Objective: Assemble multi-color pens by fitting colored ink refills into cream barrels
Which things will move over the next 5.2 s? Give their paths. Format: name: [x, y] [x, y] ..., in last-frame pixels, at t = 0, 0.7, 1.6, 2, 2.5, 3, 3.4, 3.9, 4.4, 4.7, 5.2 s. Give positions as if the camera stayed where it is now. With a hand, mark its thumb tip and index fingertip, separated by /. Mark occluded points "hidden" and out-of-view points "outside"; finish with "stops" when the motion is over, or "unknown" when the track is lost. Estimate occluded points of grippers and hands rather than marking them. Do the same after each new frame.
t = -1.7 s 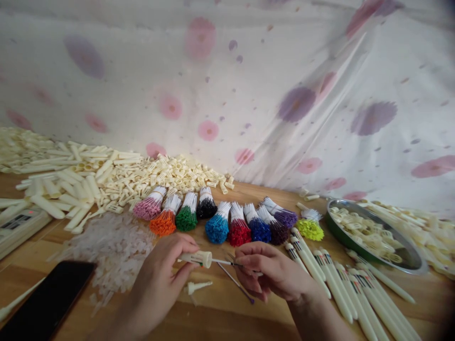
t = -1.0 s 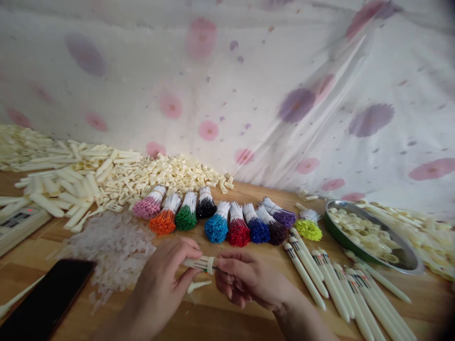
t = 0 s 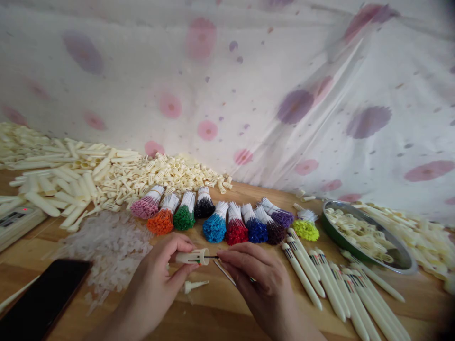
cream slotted pen barrel: [192, 257] [194, 260] [196, 261] [189, 252] [196, 262] [201, 271] [202, 275] [203, 277] [206, 277] [203, 275] [204, 274]
dark-tipped ink refill: [210, 257] [210, 254] [209, 257] [200, 244] [207, 255] [212, 268] [215, 270] [217, 273] hidden hidden hidden
teal tweezers: hidden hidden hidden [238, 267] [251, 268] [233, 283] [235, 278] [236, 278] [234, 282] [238, 282] [247, 276]
left hand: [190, 257]/[192, 254] [189, 259]/[193, 257] [194, 263]/[196, 258] [191, 256]/[194, 250] [199, 267]/[204, 254] [202, 280]/[207, 267] [204, 283]/[212, 268] [206, 285]/[213, 270] [206, 280]/[214, 273] [202, 278]/[209, 272] [205, 277]/[207, 270]
right hand: [225, 262]/[216, 259] [222, 262]/[213, 255] [220, 263]/[210, 259] [239, 269]/[239, 262] [257, 271]/[247, 259] [247, 285]/[236, 281] [249, 281]/[239, 274] [251, 285]/[238, 275] [244, 279]/[235, 283] [245, 286]/[237, 281] [253, 278]/[244, 272]

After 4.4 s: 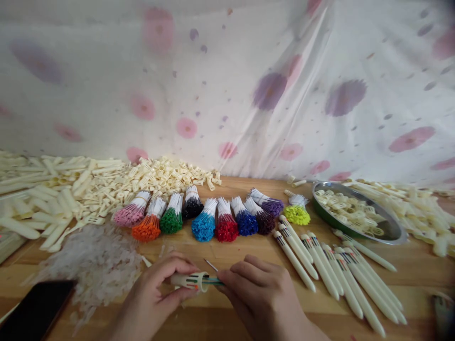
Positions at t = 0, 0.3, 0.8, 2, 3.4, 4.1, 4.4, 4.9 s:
cream slotted pen barrel: [190, 280] [187, 279] [187, 277] [188, 279] [179, 266] [178, 254] [158, 247] [196, 252]
dark-tipped ink refill: hidden hidden hidden hidden hidden [216, 273] [203, 246] [241, 237]
teal tweezers: [215, 281] [218, 282] [226, 274] [220, 280] [321, 311] [230, 254] [241, 245] [301, 239]
left hand: [191, 283]/[198, 275] [187, 282]/[192, 275] [189, 280]/[191, 273] [185, 281]/[191, 275] [188, 268]/[182, 263] [204, 250]/[199, 259] [186, 233]/[177, 242] [201, 258]/[202, 255]
right hand: [225, 278]/[217, 283] [224, 285]/[217, 281] [231, 275]/[224, 270] [225, 279]/[218, 282] [315, 310]/[322, 317] [215, 284]/[221, 278] [226, 252]/[220, 255] [270, 235]/[272, 241]

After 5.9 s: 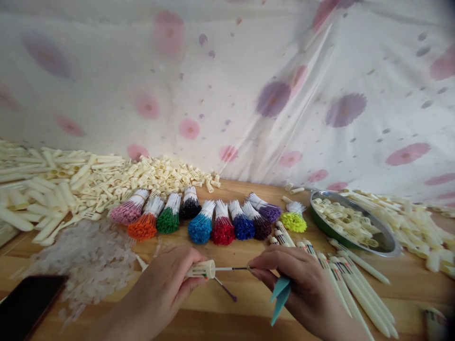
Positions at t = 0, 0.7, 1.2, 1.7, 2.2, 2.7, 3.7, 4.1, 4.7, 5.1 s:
cream slotted pen barrel: [200, 270] [204, 277] [201, 273] [196, 269] [197, 271] [203, 285] [204, 292] stops
dark-tipped ink refill: [229, 269] [227, 275] [230, 271] [226, 265] [228, 266] [223, 283] hidden hidden hidden hidden
teal tweezers: [281, 296] [261, 298] [257, 277] [267, 269] [259, 267] [236, 284] [232, 294] stops
left hand: [199, 274]/[205, 268] [198, 280]/[207, 277] [198, 275]/[206, 271] [198, 274]/[202, 271] [198, 275]/[202, 271] [202, 290]/[211, 290] [204, 297]/[212, 287] [209, 297]/[214, 287] [211, 298]/[213, 287] [208, 302]/[213, 292]
right hand: [255, 269]/[253, 274] [242, 278]/[238, 278] [247, 299]/[239, 248] [273, 267]/[268, 263] [266, 269]/[262, 269] [242, 278]/[247, 297] [245, 296]/[237, 293] [241, 294]/[237, 296] [239, 295]/[235, 294] [242, 296]/[236, 297]

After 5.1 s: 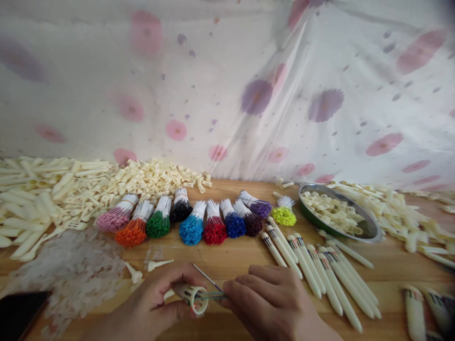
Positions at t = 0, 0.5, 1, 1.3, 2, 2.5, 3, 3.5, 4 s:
left hand: [197, 304]/[202, 294] [197, 306]/[204, 292] [199, 304]/[207, 292] [200, 305]/[209, 294] [200, 312]/[205, 295] [200, 321]/[203, 303] [200, 308]/[206, 290] [196, 308]/[204, 286] [202, 314]/[204, 295]
right hand: [226, 295]/[222, 297] [225, 297]/[235, 316] [230, 296]/[230, 303] [229, 299]/[229, 304] [233, 298]/[228, 304] [237, 296]/[230, 299] [228, 300]/[229, 306] [233, 297]/[226, 300] [233, 297]/[230, 301]

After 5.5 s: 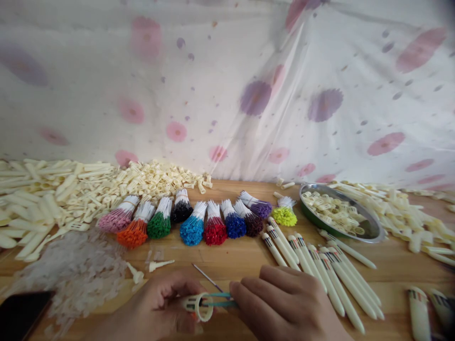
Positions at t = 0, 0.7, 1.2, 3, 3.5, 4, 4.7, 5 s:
cream slotted pen barrel: [196, 305] [199, 306] [200, 294] [150, 257] [153, 255] [145, 249] [134, 241] [153, 243]
teal tweezers: [221, 300] [225, 300] [221, 295] [227, 260] [232, 272] stops
purple-tipped ink refill: [210, 280] [210, 280] [210, 280] [210, 280] [202, 277] [209, 262] [217, 280] [217, 280]
left hand: [204, 325]/[204, 309] [206, 319]/[213, 313] [199, 301]/[214, 277] [155, 266]/[154, 263] [159, 273]/[163, 261] unknown
right hand: [238, 295]/[231, 296] [239, 296]/[246, 318] [232, 301]/[229, 302] [215, 283]/[215, 281] [212, 278]/[214, 275] [219, 263]/[217, 268] [211, 229]/[218, 247] [189, 228]/[195, 216]

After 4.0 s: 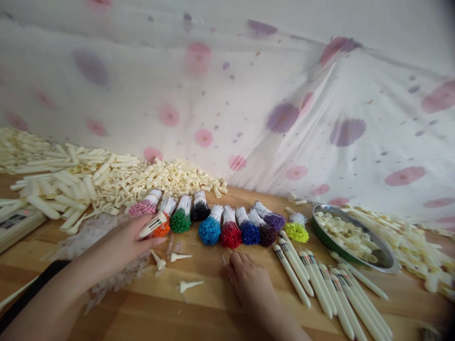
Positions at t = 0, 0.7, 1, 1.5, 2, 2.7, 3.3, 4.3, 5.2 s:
cream slotted pen barrel: [174, 238] [167, 228] [180, 234] [193, 220] [202, 213] [206, 239] [200, 235] [211, 244] [220, 264]
purple-tipped ink refill: [225, 261] [232, 280] stops
light-blue-tipped ink refill: hidden hidden hidden hidden hidden hidden [230, 264] [251, 240] [250, 254]
right hand: [232, 265]/[230, 269] [231, 231]/[236, 248] [209, 226]/[215, 217] [222, 230]/[227, 220] [219, 218]/[223, 213] [222, 232]/[225, 232] [243, 268]/[238, 275] [281, 235]/[272, 237] [276, 244]/[269, 246]

